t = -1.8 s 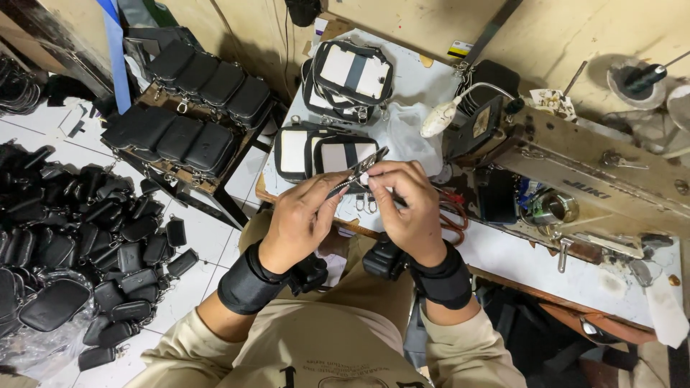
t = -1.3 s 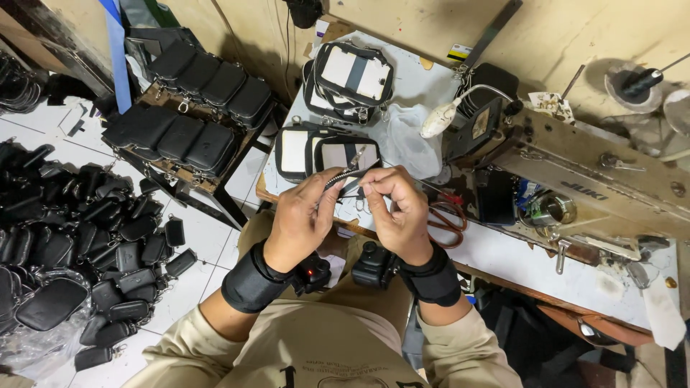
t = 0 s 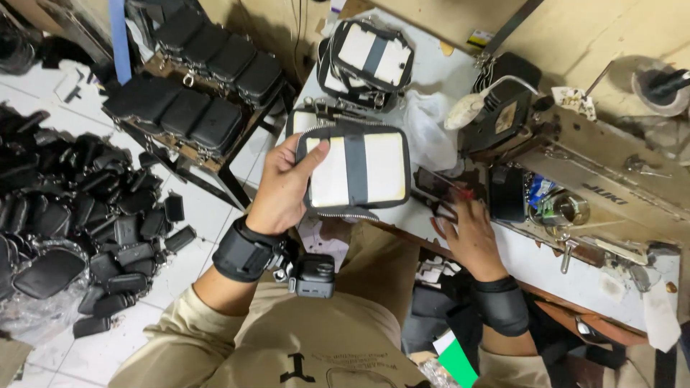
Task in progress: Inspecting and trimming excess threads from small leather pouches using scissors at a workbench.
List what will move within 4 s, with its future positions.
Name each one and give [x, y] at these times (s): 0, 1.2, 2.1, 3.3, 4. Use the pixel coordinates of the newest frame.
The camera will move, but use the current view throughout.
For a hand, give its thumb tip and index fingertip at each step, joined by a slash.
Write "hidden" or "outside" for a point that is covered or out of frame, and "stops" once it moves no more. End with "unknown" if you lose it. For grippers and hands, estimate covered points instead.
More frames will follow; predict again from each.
black leather zip pouch with white striped lining: [354, 169] [341, 145] [349, 147] stops
orange-handled scissors: [433, 203] [455, 228] [400, 228] stops
left hand: [330, 142]/[331, 131] [305, 123]/[306, 115] [313, 127]/[316, 122] stops
right hand: [444, 222]/[455, 191] [451, 248]/[460, 221] [403, 244]/[406, 214] stops

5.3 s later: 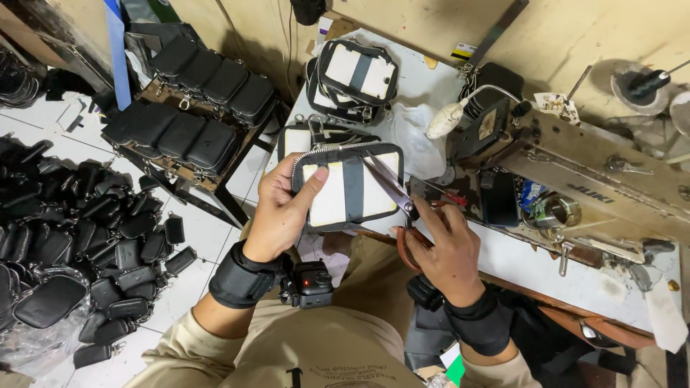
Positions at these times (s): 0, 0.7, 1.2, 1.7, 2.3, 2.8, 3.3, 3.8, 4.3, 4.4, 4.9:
black leather zip pouch with white striped lining: [349, 185] [350, 188] [353, 189] [347, 192] [351, 198] [354, 198] [353, 196] [353, 187] [376, 181] [378, 181] [362, 197]
orange-handled scissors: [408, 207] [406, 208] [408, 207] [395, 219] [397, 215] [396, 215] [396, 215] [369, 212] [449, 178] [455, 177] [442, 187]
left hand: [324, 167]/[324, 154] [330, 170]/[330, 160] [327, 168]/[328, 152] [329, 169]/[331, 160] [339, 176]/[340, 170] [340, 174]/[341, 170] [339, 173]/[340, 168] [334, 161]/[336, 154] [321, 174]/[323, 163] [322, 177]/[330, 167] [321, 179]/[330, 176]
right hand: [404, 226]/[415, 198] [398, 228]/[410, 199] [395, 231]/[410, 201] [388, 240]/[398, 210] [390, 236]/[400, 205] [391, 234]/[400, 207] [386, 236]/[397, 209] [354, 238]/[378, 208] [410, 192]/[423, 188] [417, 188]/[429, 189] [412, 196]/[436, 182]

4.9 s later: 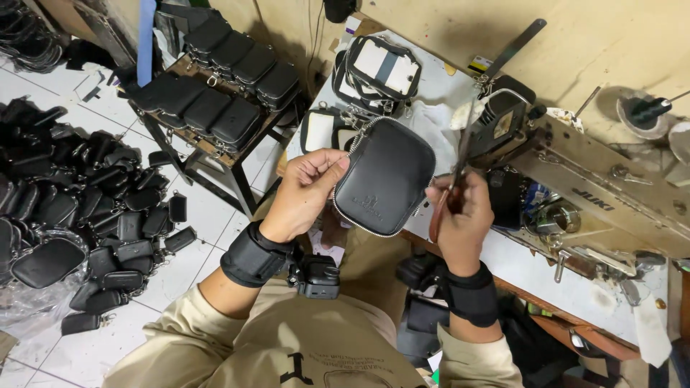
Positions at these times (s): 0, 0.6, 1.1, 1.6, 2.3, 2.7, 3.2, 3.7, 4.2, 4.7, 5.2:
black leather zip pouch with white striped lining: [385, 177] [386, 186] [391, 188] [393, 178] [361, 137] [357, 51] [384, 60] [379, 64] stops
orange-handled scissors: [457, 178] [411, 209] [415, 212] [436, 216] [434, 198] [436, 209] [436, 220] [429, 220] [433, 217] [427, 206] hidden
black leather zip pouch with white striped lining: [390, 122] [390, 122] [390, 122] [390, 122] [390, 122] [390, 122] [390, 122] [390, 122] [393, 128] [401, 125] [447, 119]
left hand: [346, 160]/[355, 158] [354, 169]/[363, 168] [360, 169]/[368, 169] [350, 159]/[355, 162] [315, 134]/[320, 136] [323, 47]/[326, 50] [352, 89]/[370, 89] [348, 161]/[343, 143] [347, 159]/[339, 145] [356, 153]/[351, 146] [365, 157]/[371, 145]
right hand: [429, 185]/[453, 173] [408, 223]/[419, 201] [413, 224]/[419, 200] [410, 227]/[431, 206] [418, 213]/[432, 201] [421, 227]/[435, 216] [422, 232]/[434, 221] [426, 238]/[432, 215] [430, 236]/[436, 214] [429, 224]/[437, 211] [424, 177]/[444, 148]

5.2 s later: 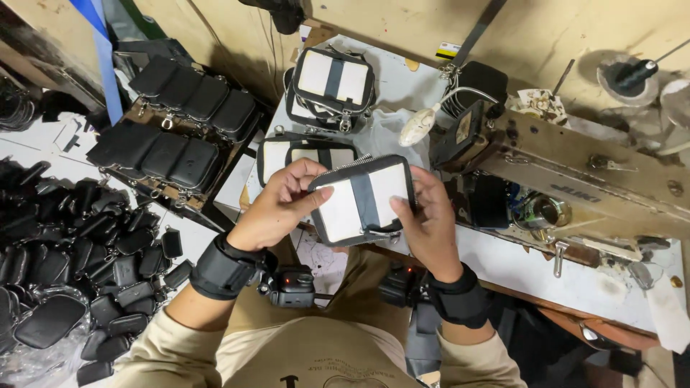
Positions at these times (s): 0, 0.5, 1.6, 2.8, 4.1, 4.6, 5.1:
black leather zip pouch with white striped lining: [363, 200] [341, 220] [336, 234] [332, 240] [333, 242] [336, 241] [339, 239]
left hand: [328, 190]/[333, 175] [327, 184]/[333, 178] [338, 191]/[335, 205] stops
right hand: [395, 201]/[412, 166] [400, 206]/[410, 179] [375, 196]/[369, 195] [365, 203]/[357, 199] [363, 208]/[359, 204] [360, 206]/[357, 202] [375, 199]/[371, 194]

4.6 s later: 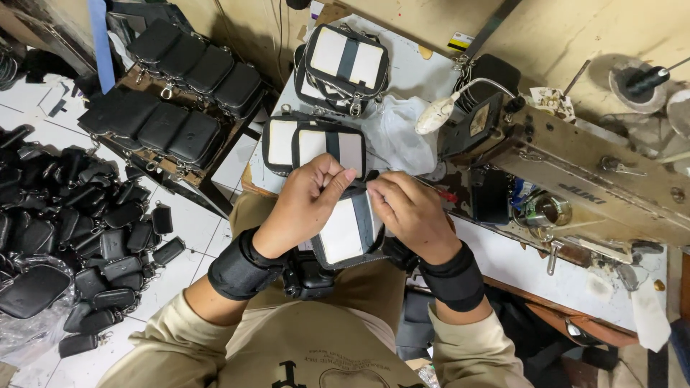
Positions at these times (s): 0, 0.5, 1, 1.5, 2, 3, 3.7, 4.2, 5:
right hand: [371, 189]/[368, 185] [386, 183]/[383, 177] [374, 187]/[370, 184] [389, 182]/[385, 176] [365, 193]/[354, 191] [363, 194]/[360, 190] [358, 196]/[355, 189] [367, 193]/[364, 189] [357, 194]/[353, 189]

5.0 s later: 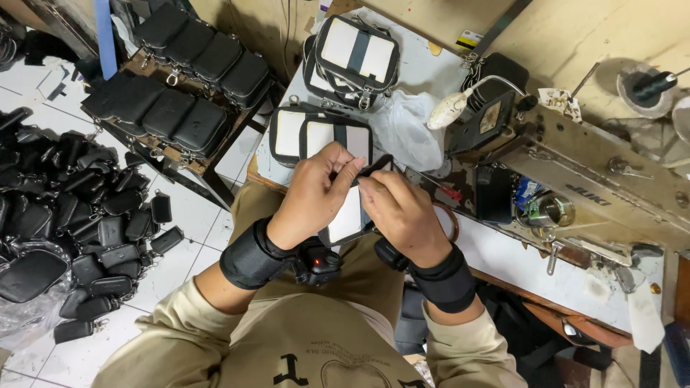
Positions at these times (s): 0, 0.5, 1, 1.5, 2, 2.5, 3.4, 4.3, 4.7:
black leather zip pouch with white striped lining: [358, 207] [358, 208] [359, 205] [359, 204] [346, 209] [343, 176] [381, 168] [389, 163] [389, 167]
left hand: [359, 160]/[356, 172] [358, 158]/[354, 171] [357, 157]/[353, 170] [349, 153]/[345, 169] [323, 141]/[324, 158] [272, 134]/[304, 147] [377, 232]/[378, 182] [351, 200]/[373, 173] [355, 203]/[382, 168]
right hand: [364, 186]/[360, 181] [372, 185]/[369, 175] [375, 183]/[370, 178] [392, 177]/[388, 171] [380, 242]/[392, 197] [380, 210]/[385, 204] [383, 185]/[397, 162] [400, 165]/[397, 167] [408, 163]/[407, 166]

